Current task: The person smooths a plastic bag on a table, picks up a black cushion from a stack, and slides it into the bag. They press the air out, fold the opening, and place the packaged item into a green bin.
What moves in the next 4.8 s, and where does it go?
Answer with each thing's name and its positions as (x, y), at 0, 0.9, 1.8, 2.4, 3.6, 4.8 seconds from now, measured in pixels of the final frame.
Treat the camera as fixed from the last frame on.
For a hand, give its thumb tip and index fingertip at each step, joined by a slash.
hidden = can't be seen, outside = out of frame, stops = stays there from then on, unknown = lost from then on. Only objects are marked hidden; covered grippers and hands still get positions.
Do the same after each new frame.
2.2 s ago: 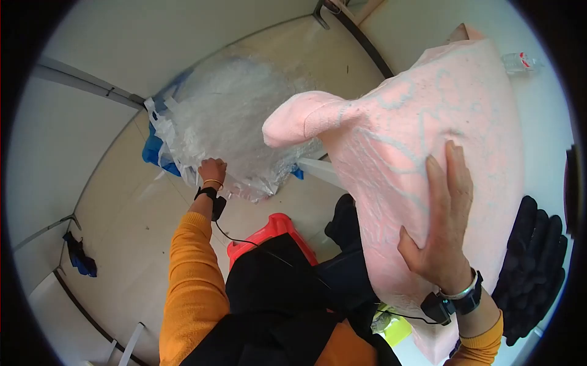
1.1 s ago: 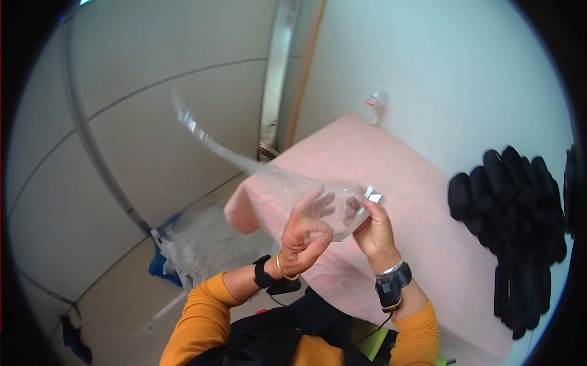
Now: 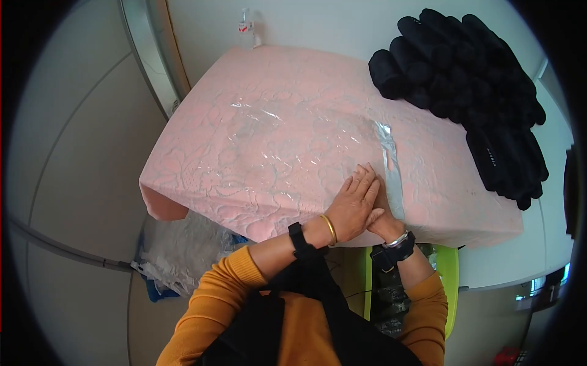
clear plastic bag with white handle: (305, 160) (305, 160) (305, 160) (305, 160) (305, 160) (297, 186)
left hand: (377, 212)/(375, 182) (259, 163)/(250, 127) (243, 152)/(228, 125) (371, 170)/(364, 144) (268, 172)/(261, 142) (195, 178)/(197, 171)
right hand: (349, 200)/(358, 172) (374, 187)/(383, 156) (369, 183)/(375, 158) (358, 156)/(365, 137) (363, 197)/(371, 168) (429, 214)/(428, 206)

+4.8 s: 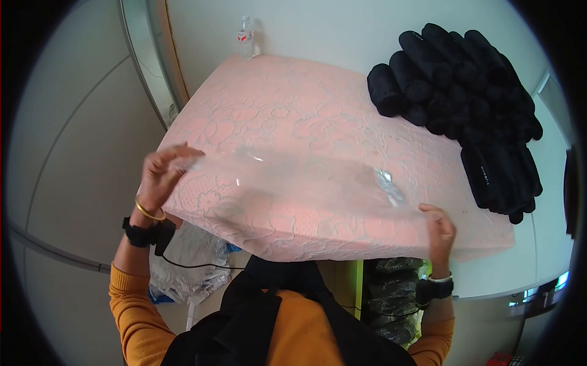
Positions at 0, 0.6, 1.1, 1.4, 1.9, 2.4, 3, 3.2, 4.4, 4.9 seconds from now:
clear plastic bag with white handle: (298, 183) (343, 146) (308, 164) (302, 173) (306, 178) stops
left hand: (193, 169)/(196, 162) (232, 166)/(235, 151) (217, 157)/(215, 160) (214, 167)/(207, 159) (229, 166)/(231, 141) (378, 239)/(374, 201) (232, 191)/(220, 163) (230, 192)/(218, 163) (232, 159)/(220, 138) (378, 173)/(364, 150)
right hand: (427, 219)/(426, 212) (472, 172)/(464, 170) (411, 185)/(408, 184) (389, 211)/(392, 200) (400, 214)/(404, 203) (357, 234)/(357, 211) (359, 231)/(368, 198) (366, 231)/(377, 199) (368, 190)/(378, 166) (354, 164)/(363, 141)

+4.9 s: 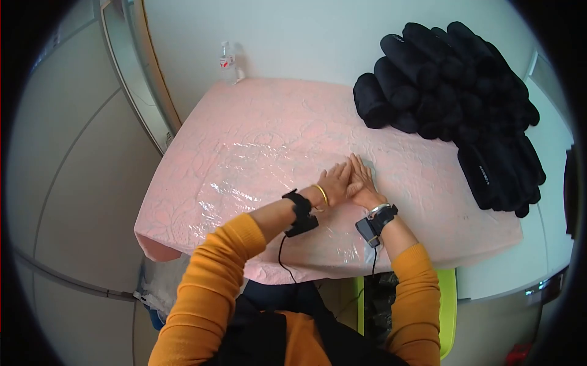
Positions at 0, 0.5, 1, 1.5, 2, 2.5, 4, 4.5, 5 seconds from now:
clear plastic bag with white handle: (284, 197) (284, 197) (295, 196) (285, 187) (315, 155) (335, 161) (320, 161) (323, 170) (318, 176)
left hand: (361, 189)/(348, 167) (268, 161)/(261, 143) (255, 160)/(253, 146) (230, 164)/(224, 157) (255, 153)/(254, 153) (283, 190)/(287, 175) (282, 170)/(270, 162) (314, 225)/(314, 194) (289, 210)/(278, 180)
right hand: (340, 181)/(348, 158) (340, 183)/(353, 161) (309, 257)/(300, 229) (357, 194)/(358, 191) (317, 209)/(317, 185) (337, 207)/(330, 195) (338, 204)/(357, 182) (328, 218)/(340, 192) (327, 226)/(341, 201)

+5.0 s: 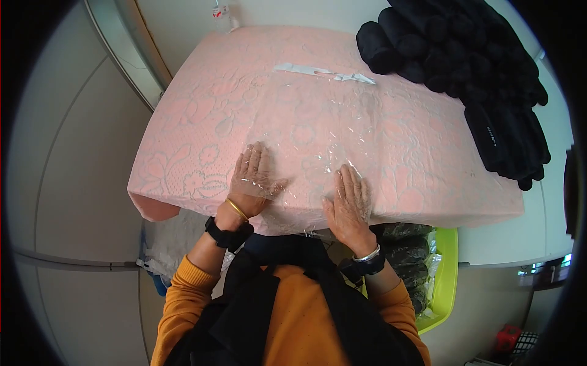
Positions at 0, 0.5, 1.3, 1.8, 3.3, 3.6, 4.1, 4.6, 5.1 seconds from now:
clear plastic bag with white handle: (314, 146) (297, 126) (301, 130) (307, 141) (295, 143) stops
left hand: (282, 183)/(267, 150) (275, 152)/(260, 121) (268, 214)/(253, 167) (289, 222)/(299, 194) (369, 219)/(362, 177) (311, 209)/(299, 163) (216, 168)/(195, 142) (320, 183)/(317, 147) (222, 145)/(205, 124)
right hand: (326, 201)/(342, 171) (332, 158)/(343, 132) (331, 220)/(334, 178) (325, 233)/(325, 202) (346, 195)/(351, 166) (347, 196)/(360, 160) (361, 191)/(372, 158) (346, 186)/(363, 148) (357, 181)/(373, 149)

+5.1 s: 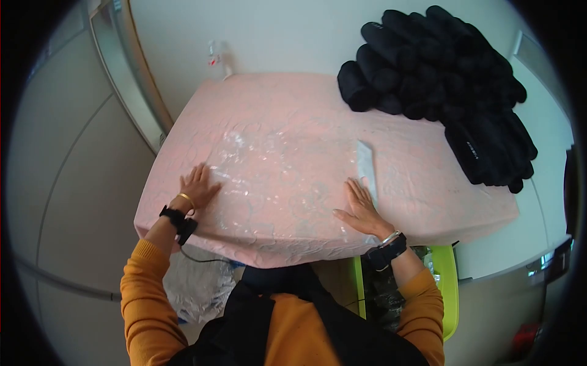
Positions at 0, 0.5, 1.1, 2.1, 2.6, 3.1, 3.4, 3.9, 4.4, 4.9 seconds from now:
clear plastic bag with white handle: (289, 185) (289, 185) (289, 185) (300, 177) (311, 189) (320, 191) (341, 187) (321, 191) (306, 190) (280, 189)
left hand: (219, 186)/(205, 167) (351, 174)/(339, 148) (258, 148)/(247, 133) (283, 184)/(287, 158) (261, 167)/(258, 142) (331, 202)/(342, 173) (301, 218)/(316, 187) (281, 216)/(303, 182) (204, 215)/(221, 201) (295, 221)/(283, 203)
right hand: (339, 212)/(353, 182) (331, 166)/(336, 141) (343, 165)/(353, 145) (285, 232)/(275, 204) (292, 250)/(285, 220) (320, 232)/(328, 204) (368, 232)/(377, 208) (350, 236)/(356, 210) (351, 238)/(360, 214) (408, 210)/(415, 199)

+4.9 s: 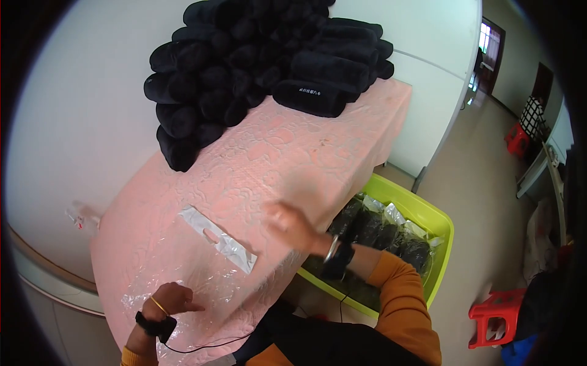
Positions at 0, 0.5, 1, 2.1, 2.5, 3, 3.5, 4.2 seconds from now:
clear plastic bag with white handle: (188, 284) (194, 275) (194, 275) (194, 275) (194, 275) (194, 275) (191, 277) (180, 301)
black cushion with white lettering: (308, 98) (308, 98) (308, 98) (292, 124) (286, 127) stops
black plush cushion: (328, 73) (328, 73) (327, 80) (317, 96) (316, 99) (276, 84) (252, 161) (234, 178)
left hand: (202, 309)/(186, 303) (209, 295)/(190, 292) (208, 291)/(191, 289) (208, 293)/(190, 290) (208, 293)/(191, 291) (210, 294)/(192, 291) (206, 298)/(193, 292) (200, 365)/(170, 349)
right hand: (266, 225)/(264, 209) (334, 111)/(354, 105) (332, 101)/(345, 104) (345, 124)/(346, 99) (344, 118)/(347, 95) (312, 101)/(313, 75) (284, 176)/(276, 148) (241, 289)/(230, 275)

